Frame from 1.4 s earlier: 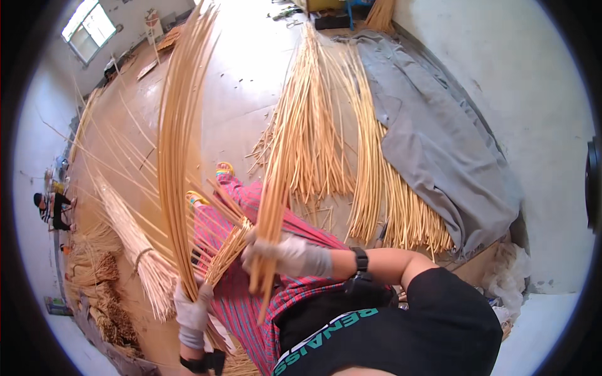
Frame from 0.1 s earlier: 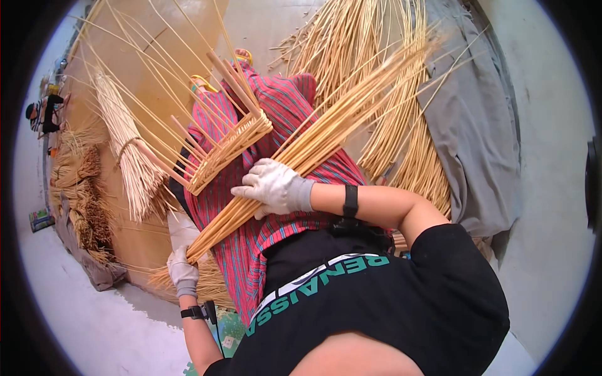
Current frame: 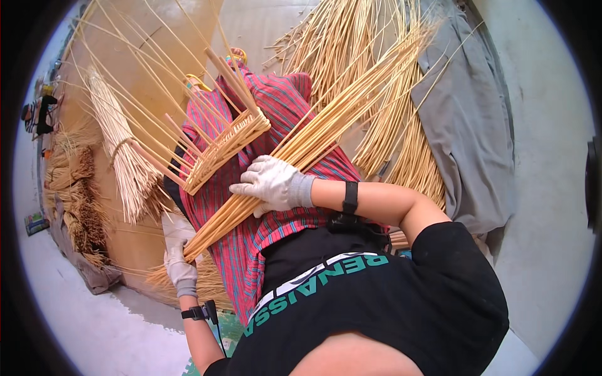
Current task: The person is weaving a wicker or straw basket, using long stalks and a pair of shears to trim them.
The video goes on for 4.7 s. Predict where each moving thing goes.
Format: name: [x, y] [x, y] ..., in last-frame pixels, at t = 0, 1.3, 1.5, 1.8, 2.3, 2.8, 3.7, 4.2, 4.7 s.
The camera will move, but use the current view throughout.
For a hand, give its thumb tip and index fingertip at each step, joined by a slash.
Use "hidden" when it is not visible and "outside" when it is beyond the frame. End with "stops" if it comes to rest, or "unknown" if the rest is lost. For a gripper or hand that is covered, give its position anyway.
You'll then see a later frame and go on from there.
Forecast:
bundle of long golden stalks: [301, 155] [261, 203] [269, 197] [272, 197] [273, 194] [279, 186] [274, 191] stops
single long wicker stalk: hidden hidden hidden hidden hidden hidden [288, 128] [300, 73] [325, 85]
left hand: [192, 257]/[183, 240] [215, 232]/[208, 214] [220, 228]/[214, 216] [225, 214]/[219, 211] [231, 206]/[228, 202] [237, 199]/[234, 196] [237, 182]/[241, 178] [230, 159]/[213, 146] [234, 165]/[221, 154]
right hand: [260, 216]/[235, 188] [297, 183]/[282, 169] [301, 195]/[289, 184] [298, 194]/[290, 187] [286, 200]/[279, 191] [282, 192]/[274, 191] [289, 138]/[275, 126] [308, 64]/[308, 60] [297, 100]/[297, 94]

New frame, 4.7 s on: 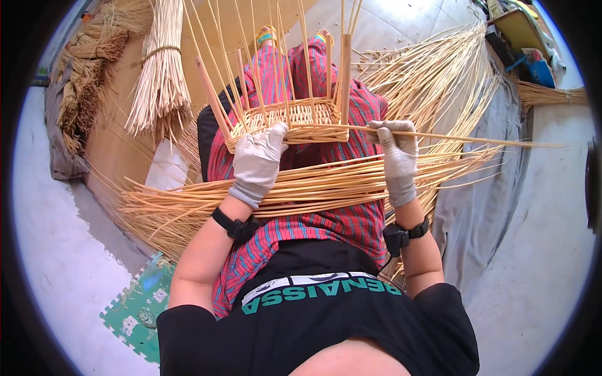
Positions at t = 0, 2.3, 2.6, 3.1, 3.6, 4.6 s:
partly woven wicker basket: [290, 122] [294, 124] [303, 128] [291, 126] [290, 123] [279, 130]
single long wicker stalk: [414, 134] [206, 131] hidden hidden hidden hidden
left hand: [284, 145]/[281, 127] [270, 109]/[271, 117] [322, 48]/[312, 45] [215, 110]/[211, 93] [238, 148]/[241, 134] [286, 180]/[296, 175]
right hand: [382, 129]/[387, 125] [314, 124]/[333, 114] [324, 120]/[338, 116] [339, 119]/[341, 113] [333, 121]/[344, 127] [332, 171]/[324, 164]

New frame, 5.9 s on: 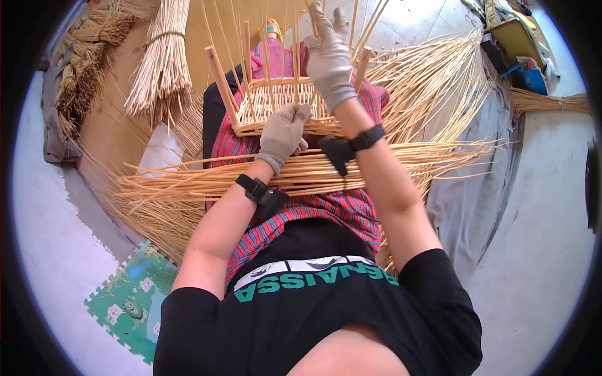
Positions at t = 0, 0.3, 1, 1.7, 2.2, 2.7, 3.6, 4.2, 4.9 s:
bundle of long golden stalks: [306, 174] [306, 174] [306, 174] [288, 176] [306, 174] stops
single long wicker stalk: [312, 28] [331, 55] [357, 49] [444, 105] [444, 105] [444, 105] [444, 105] [444, 105] hidden
single long wicker stalk: hidden hidden hidden hidden [354, 132] [412, 144] [349, 66] [443, 130] hidden
left hand: [308, 110]/[309, 117] [306, 103]/[307, 112] [306, 103]/[307, 111] [294, 143]/[296, 127] [261, 149]/[268, 147] [252, 127]/[248, 103] [292, 105]/[292, 114] [298, 108]/[297, 93] [320, 96]/[315, 99]
right hand: [315, 36]/[315, 9] [333, 58]/[340, 29] [352, 71]/[370, 49] [347, 143]/[351, 142] [360, 135]/[357, 131] [384, 136]/[391, 132] [349, 95]/[341, 81] [400, 114]/[405, 111] [393, 101]/[398, 83]

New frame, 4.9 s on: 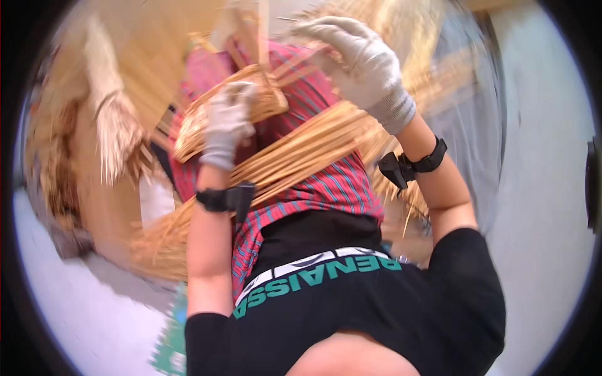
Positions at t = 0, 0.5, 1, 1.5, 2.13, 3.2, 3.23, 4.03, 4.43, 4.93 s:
bundle of long golden stalks: [296, 157] [303, 132] [312, 165] [298, 184] [225, 210] stops
partly woven wicker basket: [230, 111] [230, 108] [230, 108] [230, 108] [230, 108] [230, 108] [226, 107] [228, 105] [250, 96] [249, 99]
single long wicker stalk: hidden hidden hidden hidden hidden hidden hidden [191, 150] [130, 152] hidden
thin metal ruler: hidden [350, 187] [346, 187] [378, 152] [188, 42] hidden hidden hidden hidden hidden
left hand: [254, 87]/[255, 91] [280, 194]/[276, 147] [288, 210]/[277, 176] [300, 160]/[303, 145] [131, 83]/[129, 81] [243, 104]/[226, 72] [266, 108]/[249, 67] [281, 94]/[262, 62] [201, 97]/[210, 100] [200, 103]/[202, 87]
right hand: [320, 58]/[317, 37] [358, 194]/[356, 192] [339, 203]/[341, 198] [362, 162]/[369, 134] outside [293, 129]/[276, 112] [297, 134]/[279, 123] [254, 145]/[228, 146] [268, 94]/[288, 71] [273, 72]/[288, 47]

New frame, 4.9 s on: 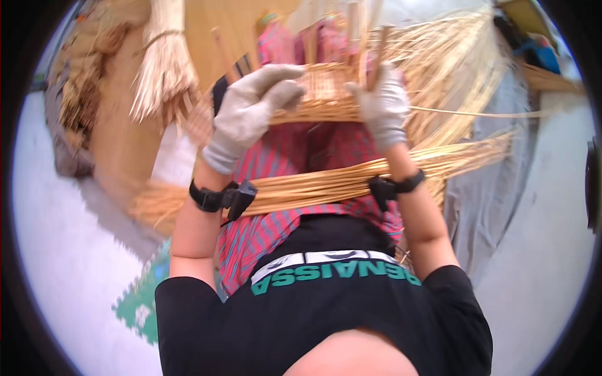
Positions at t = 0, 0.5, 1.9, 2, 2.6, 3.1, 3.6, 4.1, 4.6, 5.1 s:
partly woven wicker basket: [318, 94] [307, 97] [307, 94] [306, 94] [304, 93] [306, 94] [304, 93] [307, 94] [307, 96] [305, 101]
single long wicker stalk: hidden [269, 154] [393, 148] [409, 137] [312, 26] [381, 37] [374, 35] [446, 100] [368, 32] [445, 103]
left hand: [291, 83]/[294, 67] [225, 175]/[225, 165] [252, 118]/[248, 104] [253, 117]/[247, 103] [289, 105]/[288, 109] [296, 104]/[288, 108] [295, 96]/[286, 104] [312, 85]/[308, 82] [326, 92]/[322, 101] [326, 105]/[318, 83]
right hand: [356, 82]/[378, 66] [337, 143]/[343, 143] [364, 136]/[372, 133] [369, 130]/[377, 127] [327, 63]/[325, 46] [367, 48]/[351, 45] [338, 75]/[321, 94] [388, 100]/[399, 94] [381, 72]/[393, 46] [417, 100]/[410, 97]

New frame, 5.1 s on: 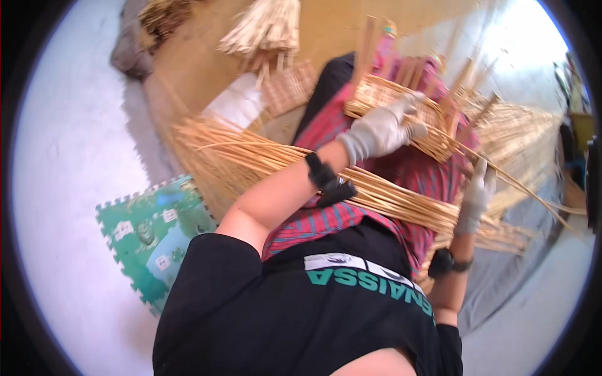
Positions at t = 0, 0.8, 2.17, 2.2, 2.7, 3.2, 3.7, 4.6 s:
partly woven wicker basket: [400, 115] [401, 108] [415, 103] [416, 104] [397, 100] [401, 106] [393, 103] [399, 106]
single long wicker stalk: hidden [346, 126] [357, 227] [365, 227] [467, 156] [487, 171] [398, 40] [496, 147]
left hand: [417, 126]/[415, 105] [285, 125]/[297, 116] [355, 58]/[362, 83] [348, 54]/[358, 86] [337, 53]/[362, 83] [367, 115]/[362, 95] [368, 107]/[363, 97] [376, 98]/[358, 96]
right hand: [481, 159]/[476, 154] [362, 157]/[347, 162] [339, 193]/[348, 187] [341, 196]/[351, 191] [419, 126]/[413, 135] [415, 124]/[418, 133] [392, 78]/[390, 42] [423, 132]/[424, 131]

